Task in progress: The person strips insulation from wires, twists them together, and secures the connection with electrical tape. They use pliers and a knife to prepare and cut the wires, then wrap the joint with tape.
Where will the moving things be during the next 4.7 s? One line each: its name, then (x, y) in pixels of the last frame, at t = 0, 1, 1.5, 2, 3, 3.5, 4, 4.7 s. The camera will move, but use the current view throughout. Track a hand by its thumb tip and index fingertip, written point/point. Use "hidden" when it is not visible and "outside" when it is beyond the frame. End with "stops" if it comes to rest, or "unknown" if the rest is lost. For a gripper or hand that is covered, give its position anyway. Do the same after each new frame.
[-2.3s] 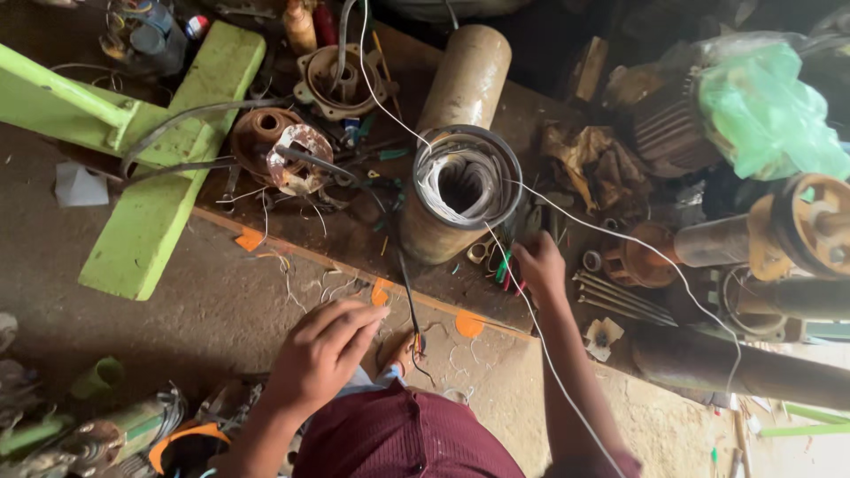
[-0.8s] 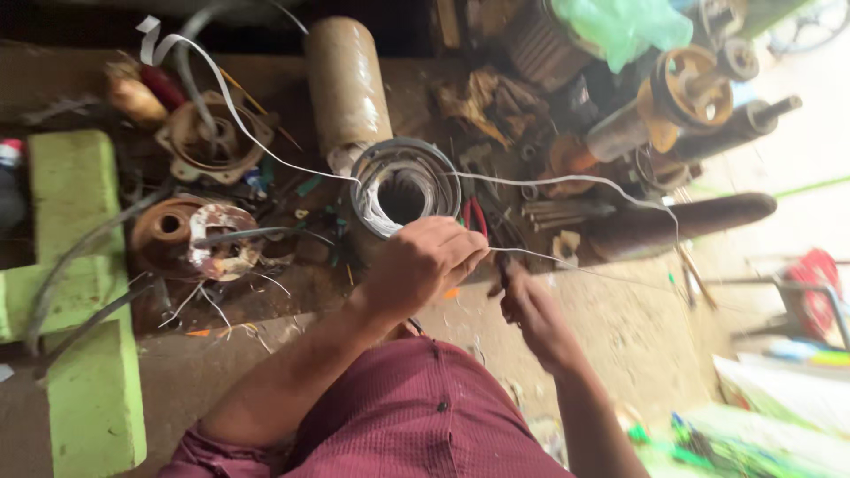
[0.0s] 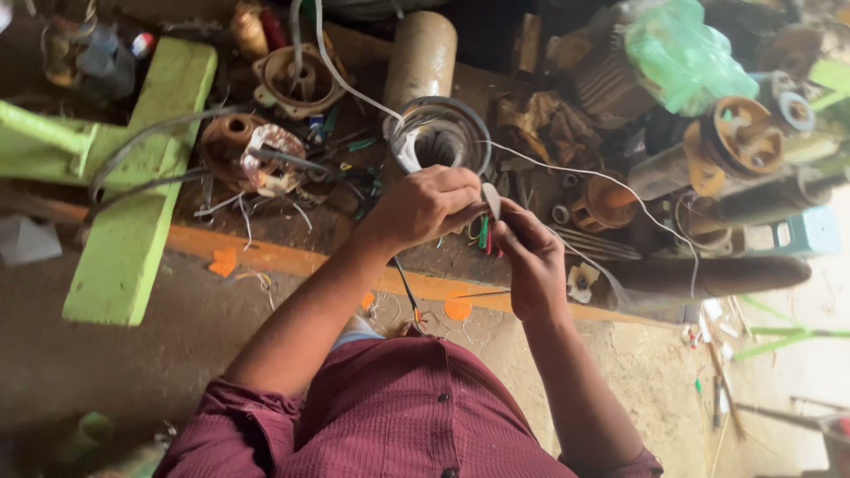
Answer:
small knife: (491, 203) (524, 216) (505, 203) (501, 211) (496, 230) (585, 309) (508, 237) (534, 271)
white motor lead wire: (511, 216) (523, 243) (521, 243) (529, 258) (523, 233) (530, 252) (533, 251) (530, 261)
right hand: (494, 224)/(493, 198) (502, 251)/(527, 206) (484, 221)/(503, 187) (493, 230)/(502, 198) (493, 246)/(498, 204) (562, 313)/(578, 285) (499, 251)/(507, 215) (545, 292)/(541, 256)

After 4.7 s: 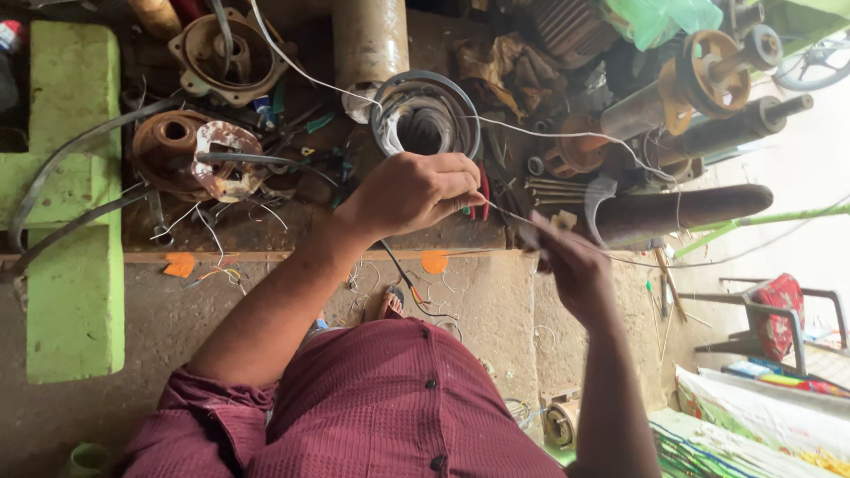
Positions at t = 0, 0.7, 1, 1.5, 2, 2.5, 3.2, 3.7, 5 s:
small knife: (529, 235) (527, 261) (573, 246) (493, 212) (562, 288) (509, 189) (504, 217) (565, 254) (534, 232)
white motor lead wire: (507, 212) (495, 224) (504, 211) (491, 201) (511, 216) (490, 206) (492, 205) (514, 213) (509, 210)
right hand: (542, 254)/(535, 220) (516, 265)/(513, 245) (560, 276)/(557, 246) (497, 227)/(495, 193) (577, 304)/(570, 279) (505, 202)/(505, 169) (494, 239)/(499, 195) (541, 258)/(557, 223) (524, 251)/(533, 218)

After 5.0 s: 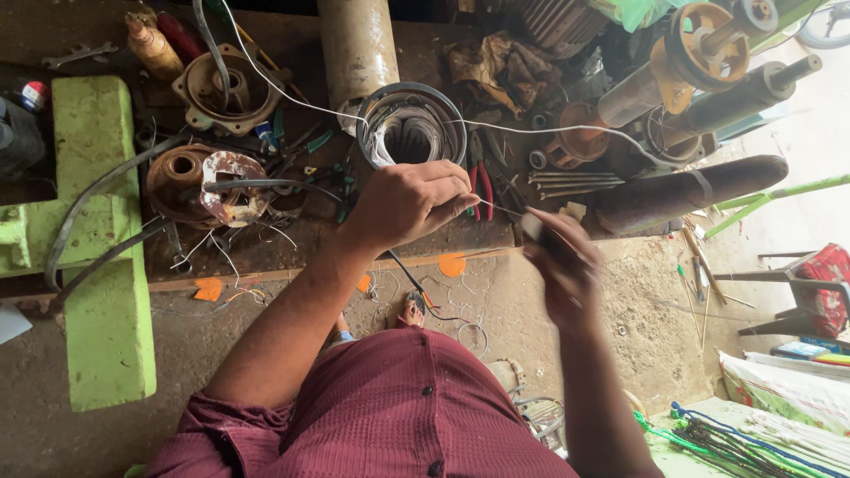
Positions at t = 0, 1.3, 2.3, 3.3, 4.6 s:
small knife: (531, 227) (492, 249) (486, 205) hidden (585, 251)
white motor lead wire: (502, 208) (520, 207) (490, 201) (598, 266) (518, 213)
left hand: (476, 205)/(463, 195) (474, 202)/(464, 195) (476, 195)/(462, 185) (554, 246)/(564, 237) (469, 200)/(460, 187)
right hand: (523, 247)/(529, 213) (493, 269)/(488, 231) (485, 223)/(487, 179) (520, 253)/(515, 251) (581, 253)/(591, 214)

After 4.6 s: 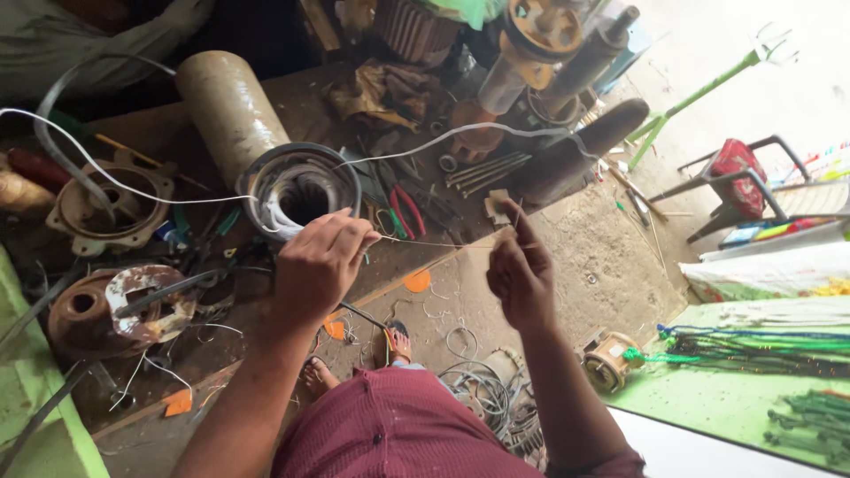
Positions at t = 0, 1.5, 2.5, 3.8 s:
small knife: (505, 240) (477, 239) (421, 249) hidden
white motor lead wire: (414, 242) (419, 241) (437, 271) (437, 271)
black three-core cable: (272, 275) (272, 275) (272, 275) (304, 315)
left hand: (380, 235)/(366, 225) (380, 226)/(365, 220) (327, 264)/(318, 255) (395, 319)/(392, 315)
right hand: (501, 245)/(498, 204) (498, 248)/(485, 223) (433, 261)/(414, 231) (421, 304)/(406, 301)

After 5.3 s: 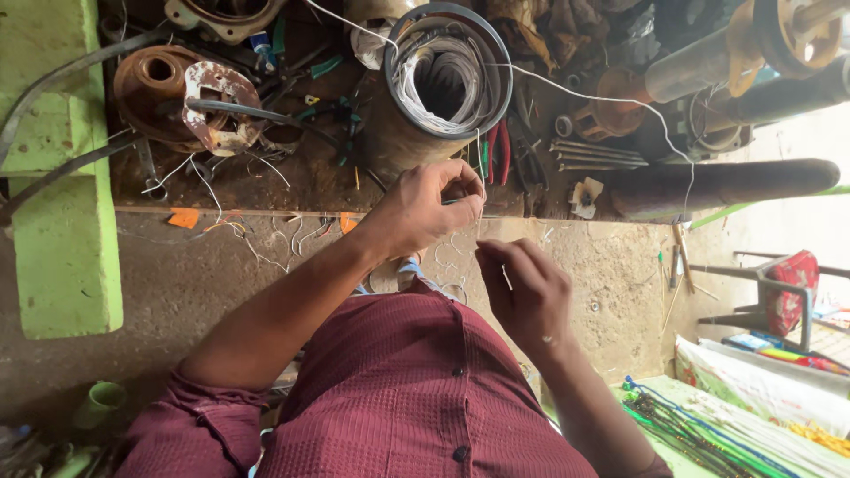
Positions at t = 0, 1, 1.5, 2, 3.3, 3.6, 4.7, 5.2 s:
white motor lead wire: (479, 199) (481, 189) (479, 184) (483, 182) (475, 198) (483, 185) (473, 191) (484, 185)
black three-core cable: (376, 179) (378, 178) (376, 175) (372, 171) (363, 175) (361, 177) (355, 165) (376, 169)
right hand: (481, 252)/(485, 243) (470, 210)/(468, 195) (476, 243)/(474, 237) (509, 201)/(509, 194) (462, 246)/(460, 246) (493, 200)/(493, 199) (462, 234)/(454, 225) (479, 199)/(473, 198)

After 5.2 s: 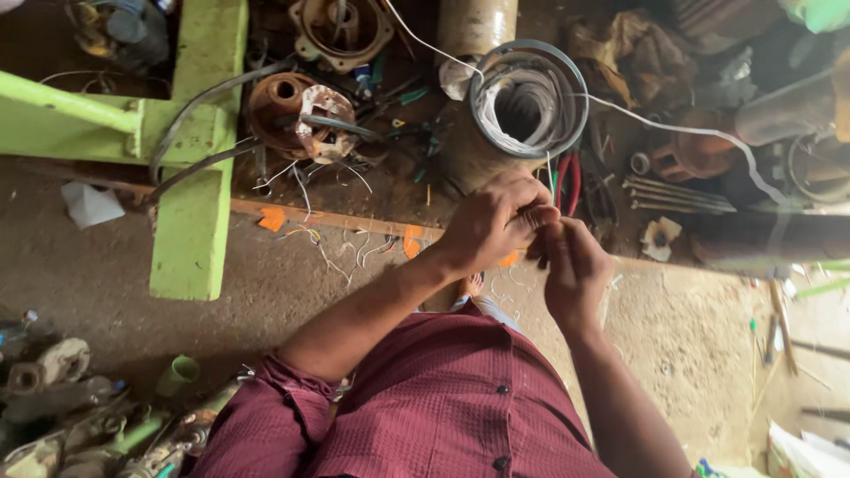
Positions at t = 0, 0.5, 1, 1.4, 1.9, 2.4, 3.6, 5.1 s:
white motor lead wire: (552, 206) (585, 215) (585, 215) (585, 215) (585, 215) (585, 215) (559, 214) (559, 206)
black three-core cable: (452, 186) (478, 202) (478, 202) (478, 202) (478, 202) (478, 202) (456, 211) (450, 204)
red-handled pliers: (568, 177) (568, 177) (568, 177) (595, 165) (658, 222) (642, 223) (621, 208) (614, 223)
green-handled pliers: (429, 153) (415, 142) (404, 134) (397, 129) (366, 190) (520, 263) (514, 245) (511, 238)
left hand: (554, 212)/(539, 205) (406, 156)/(398, 155) (431, 132)/(420, 105) (416, 126)/(401, 117) (391, 203)/(386, 212) (529, 300)/(508, 314) (523, 276)/(502, 292) (512, 269)/(486, 278)
right hand: (546, 223)/(540, 222) (625, 232)/(620, 228) (544, 207)/(568, 184) (592, 166)/(580, 168) (643, 244)/(639, 240) (641, 253)/(635, 229) (650, 213)/(647, 194) (631, 260)/(611, 199)

